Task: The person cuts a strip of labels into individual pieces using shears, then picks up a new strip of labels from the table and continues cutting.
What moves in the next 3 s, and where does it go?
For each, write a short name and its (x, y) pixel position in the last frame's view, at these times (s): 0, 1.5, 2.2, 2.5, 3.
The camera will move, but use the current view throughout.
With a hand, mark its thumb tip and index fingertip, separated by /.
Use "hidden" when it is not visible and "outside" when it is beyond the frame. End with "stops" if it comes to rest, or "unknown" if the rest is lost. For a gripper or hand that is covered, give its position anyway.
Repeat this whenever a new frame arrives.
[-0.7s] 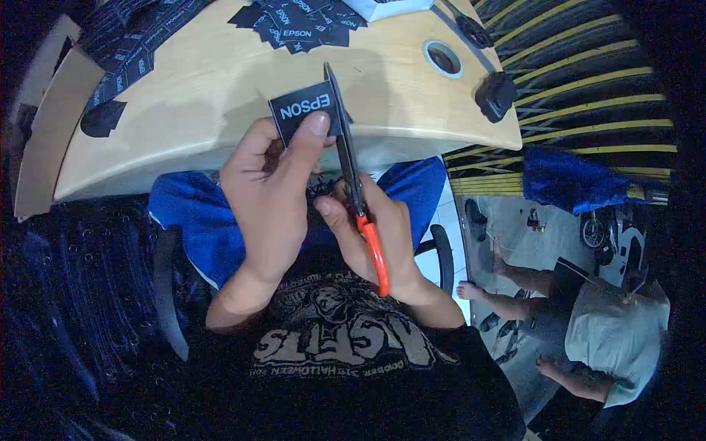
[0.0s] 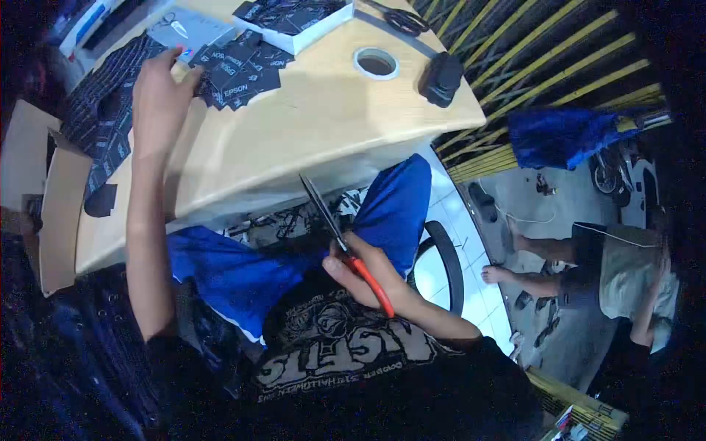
orange-handled shears: (342, 245) (319, 243) (257, 152) (276, 154) (324, 151)
black Epson label strip: hidden (95, 120) (206, 199) (217, 190) (247, 191)
left hand: (198, 69)/(182, 55) (86, 130)/(84, 125) (205, 221)/(206, 209) (244, 242)/(242, 232) (279, 227)/(261, 203)
right hand: (330, 265)/(339, 256) (301, 263)/(310, 258) (231, 170)/(234, 176) (251, 186)/(253, 175) (277, 181)/(285, 156)

